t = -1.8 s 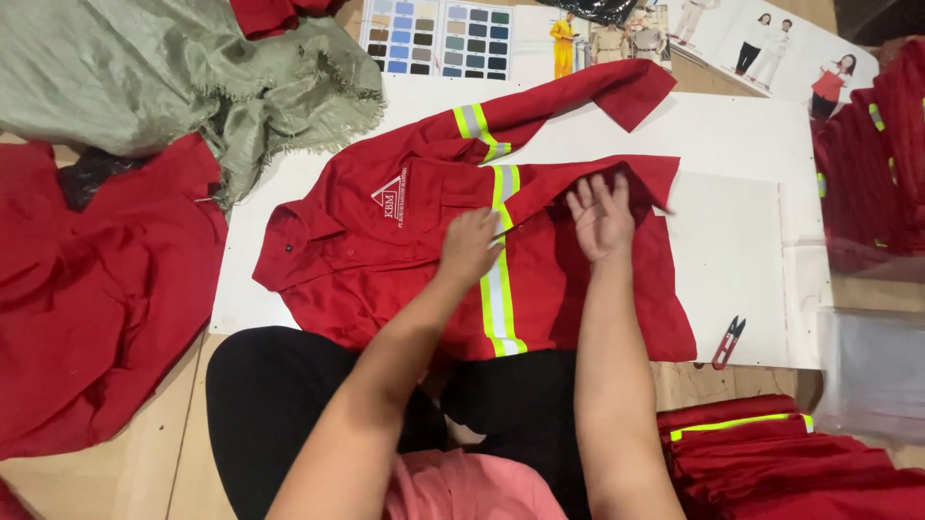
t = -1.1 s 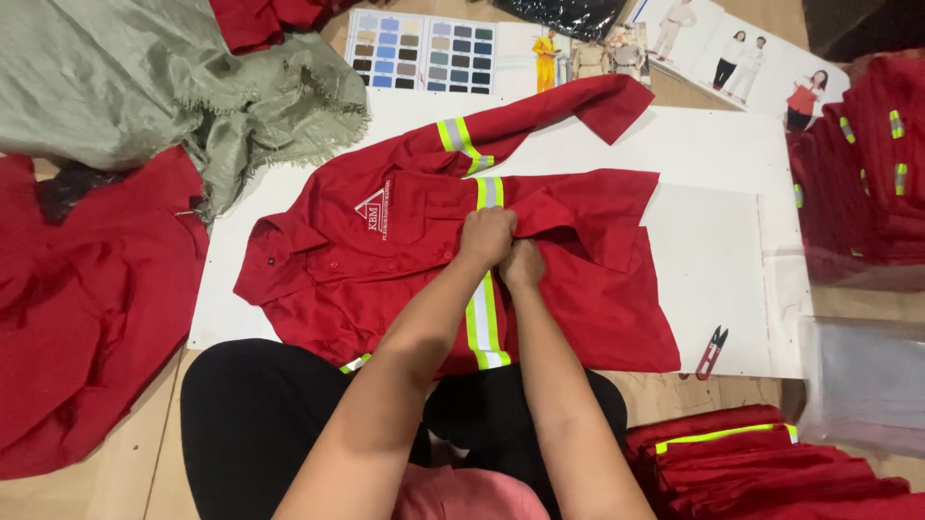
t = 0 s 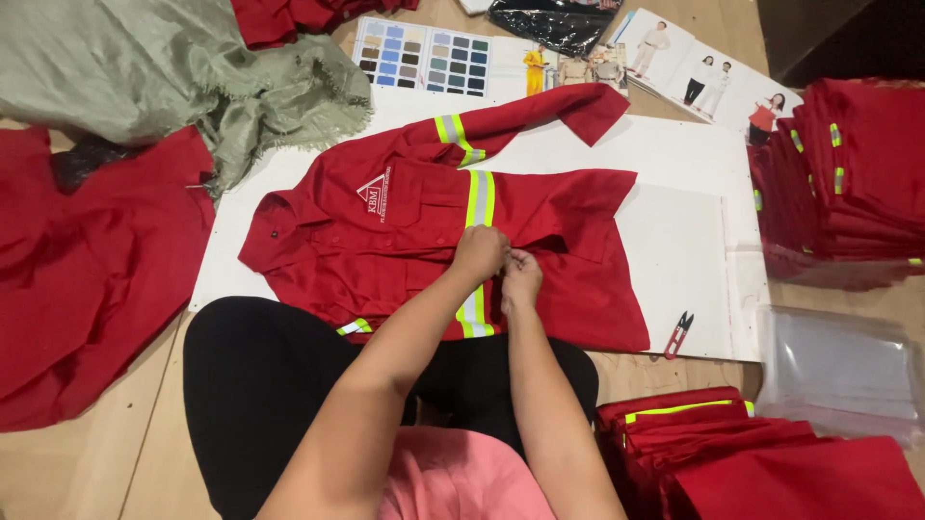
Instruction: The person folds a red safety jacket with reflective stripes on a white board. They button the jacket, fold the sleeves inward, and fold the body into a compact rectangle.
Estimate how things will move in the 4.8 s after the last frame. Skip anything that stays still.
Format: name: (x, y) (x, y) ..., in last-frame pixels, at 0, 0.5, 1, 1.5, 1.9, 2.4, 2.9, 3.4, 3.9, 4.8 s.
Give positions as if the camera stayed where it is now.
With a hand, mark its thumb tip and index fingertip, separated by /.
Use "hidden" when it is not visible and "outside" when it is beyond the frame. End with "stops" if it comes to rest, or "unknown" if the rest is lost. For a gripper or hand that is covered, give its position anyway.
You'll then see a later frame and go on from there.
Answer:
red safety jacket with reflective stripes: (445, 248) (448, 256) (448, 257) (454, 256) (456, 257) (457, 259) (452, 264) stops
left hand: (507, 249)/(500, 251) (508, 254)/(503, 256) (503, 257)/(498, 259) (508, 251)/(507, 255) (505, 251)/(509, 255) (509, 258)/(506, 265) (508, 270)/(507, 263) (514, 265)/(502, 259) (542, 238)/(544, 240) (546, 256)/(542, 256)
right hand: (506, 252)/(510, 249) (506, 254)/(518, 257) (506, 258)/(517, 260) (510, 261)/(521, 260) (515, 259)/(527, 261) (523, 256)/(532, 259) (514, 264)/(528, 268) (566, 243)/(579, 236) (535, 265)/(545, 262) (551, 261)/(555, 263)

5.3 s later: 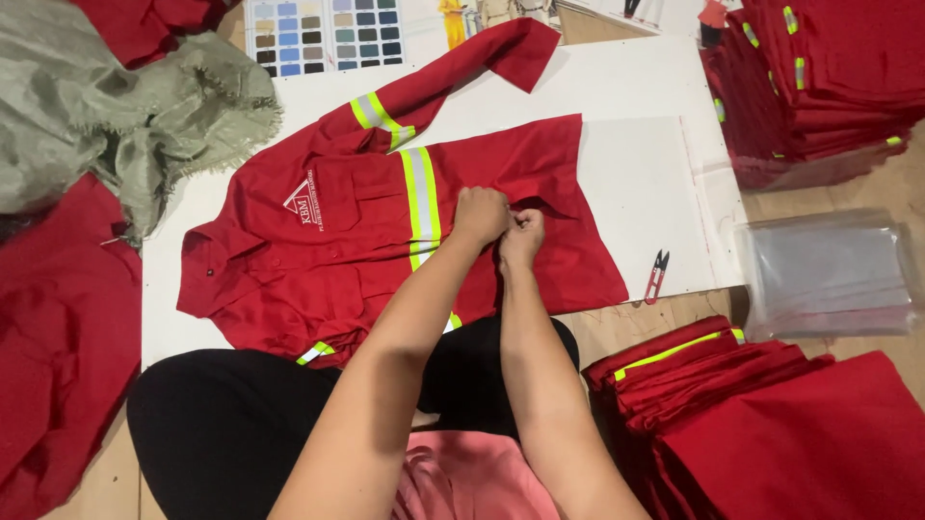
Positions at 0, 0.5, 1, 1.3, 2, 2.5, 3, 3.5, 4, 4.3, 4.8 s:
red safety jacket with reflective stripes: (402, 241) (408, 235) (413, 235) (414, 236) (404, 235) (410, 230) (416, 230) (415, 247) (415, 237) (414, 247) (424, 241)
left hand: (505, 209)/(501, 211) (510, 212)/(506, 212) (510, 216)/(512, 203) (512, 217)/(511, 210) (326, 219)/(294, 208) (332, 168)/(325, 158) (319, 130)/(326, 136) (362, 173)/(366, 169) (346, 194)/(346, 192) (285, 222)/(285, 215) (247, 197)/(230, 192)
right hand: (509, 208)/(522, 214) (524, 205)/(533, 204) (521, 201)/(531, 203) (522, 201)/(536, 202) (546, 202)/(570, 197) (532, 158)/(542, 140) (432, 152)/(431, 128) (445, 198)/(453, 191) (469, 238)/(472, 232) (594, 206)/(611, 201) (617, 193)/(620, 190)

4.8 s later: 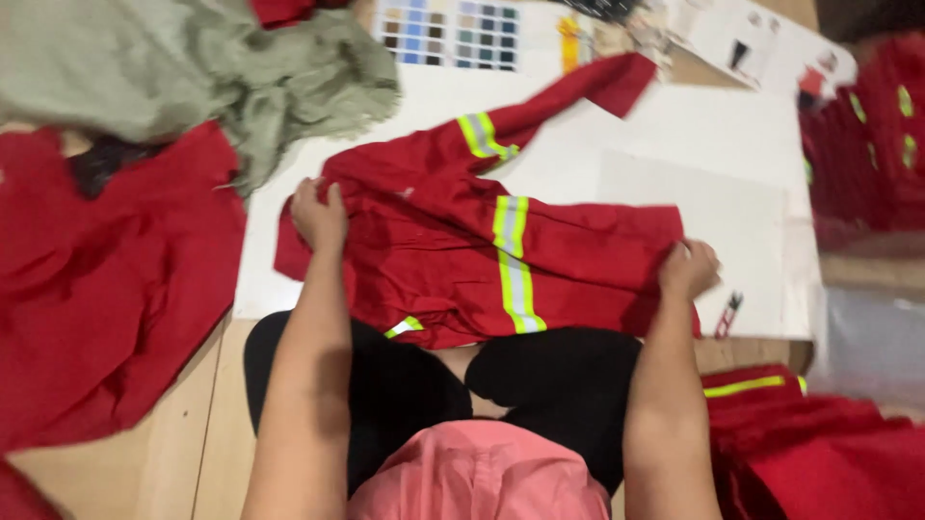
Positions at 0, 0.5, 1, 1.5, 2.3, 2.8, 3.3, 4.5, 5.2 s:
red safety jacket with reflective stripes: (486, 256) (481, 263) (498, 250) (497, 260) (498, 267) (500, 243) outside (467, 183) (482, 185)
left hand: (337, 187)/(324, 180) (359, 180)/(335, 177) (330, 181)/(329, 181) (325, 191)/(327, 200) (348, 257)/(320, 243) (369, 209)/(361, 216) outside (324, 233)/(324, 231) (399, 215)/(404, 197)
right hand: (676, 243)/(680, 240) (655, 256)/(667, 265) (745, 251)/(731, 253) (734, 275)/(743, 277) (653, 306)/(675, 284) (661, 241)/(664, 226) (742, 112)/(751, 99) (416, 249)/(403, 221) (402, 210)/(387, 182)

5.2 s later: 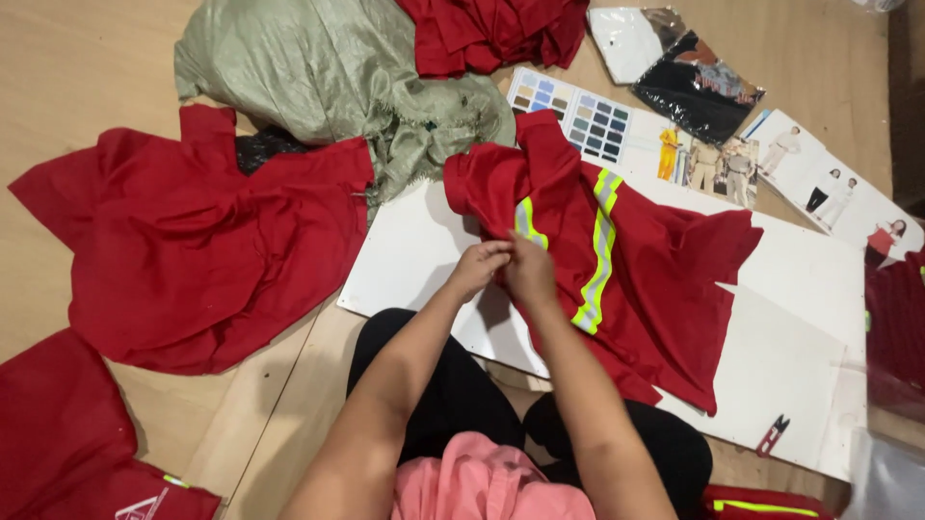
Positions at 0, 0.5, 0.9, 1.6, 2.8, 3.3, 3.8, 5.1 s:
red safety jacket with reflective stripes: (590, 257) (643, 274) (649, 295) (637, 307) (780, 273) (692, 273) (611, 235) (601, 255)
left hand: (506, 260)/(513, 247) (531, 254)/(516, 203) (539, 257)/(549, 254) (527, 221)/(523, 215) (652, 129)/(635, 142) (559, 268)/(535, 273) (468, 142)/(446, 132) (416, 329)/(422, 314)
right hand: (511, 257)/(508, 230) (808, 315)/(814, 319) (816, 367)/(816, 364) (712, 415)/(740, 374) (824, 428)/(817, 434) (627, 382)/(627, 376) (496, 338)/(488, 303) (765, 409)/(765, 406)

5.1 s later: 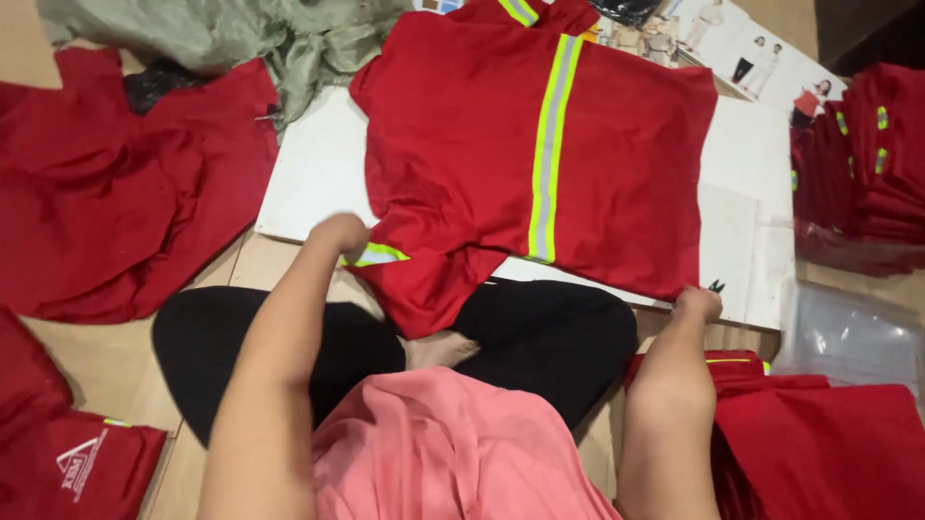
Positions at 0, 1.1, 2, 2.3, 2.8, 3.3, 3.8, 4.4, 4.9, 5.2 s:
red safety jacket with reflective stripes: (523, 159) (470, 181) (479, 180) (482, 185) (491, 185) (489, 161) (470, 157) (467, 171) (479, 195) (473, 200)
left hand: (349, 260)/(355, 246) (293, 193)/(292, 212) (302, 192)/(306, 212) (305, 171)/(307, 195) (339, 182)/(312, 159) (406, 277)/(409, 277) (466, 231)/(465, 209) (409, 192)/(396, 158) (353, 202)/(331, 174) (349, 208)/(325, 173)
right hand: (701, 288)/(702, 286) (644, 303)/(645, 306) (669, 289)/(663, 313) (664, 288)/(664, 310) (676, 307)/(676, 326) (679, 283)/(680, 304) (523, 221)/(571, 202) (425, 211)/(440, 184) (669, 248)/(695, 248) (645, 243)/(656, 237)

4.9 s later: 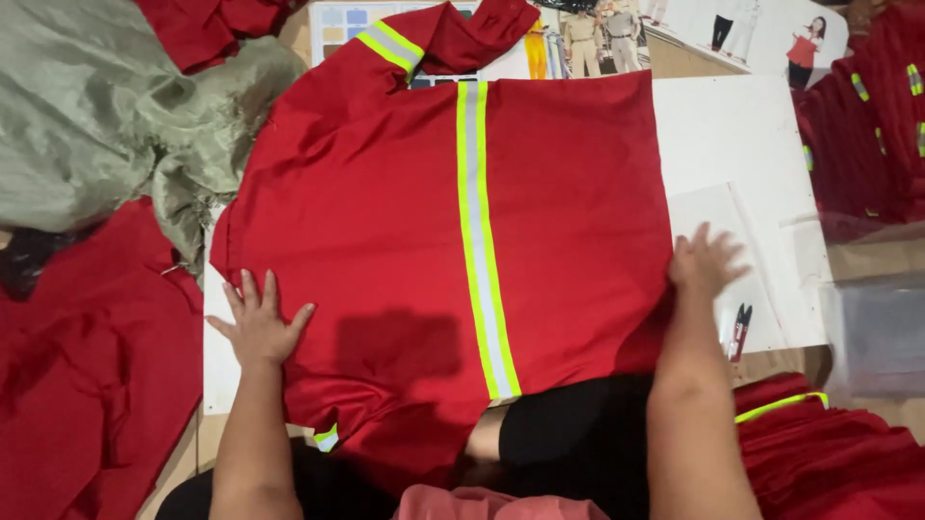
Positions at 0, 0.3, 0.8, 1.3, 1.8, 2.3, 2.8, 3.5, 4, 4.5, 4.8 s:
red safety jacket with reflective stripes: (451, 243) (447, 253) (447, 259) (447, 257) (454, 285) (442, 262) (452, 262) (448, 257) (447, 254) (444, 246) (446, 246)
left hand: (310, 304)/(272, 275) (308, 311)/(263, 277) (307, 309)/(261, 278) (245, 256)/(234, 248) (238, 154)/(236, 159) (263, 89)/(260, 102) (254, 128)/(246, 161) (247, 125)/(240, 145) (446, 156)/(425, 112) (397, 174)/(378, 139) (352, 234)/(324, 200)
right hand: (680, 235)/(706, 224) (653, 243)/(663, 230) (605, 250)/(638, 226) (650, 233)/(677, 226) (570, 178)/(590, 155) (560, 171)/(584, 147) (655, 109)/(654, 135) (665, 73)/(671, 80) (465, 142)/(479, 112) (491, 145)/(509, 108) (521, 212)/(545, 186)

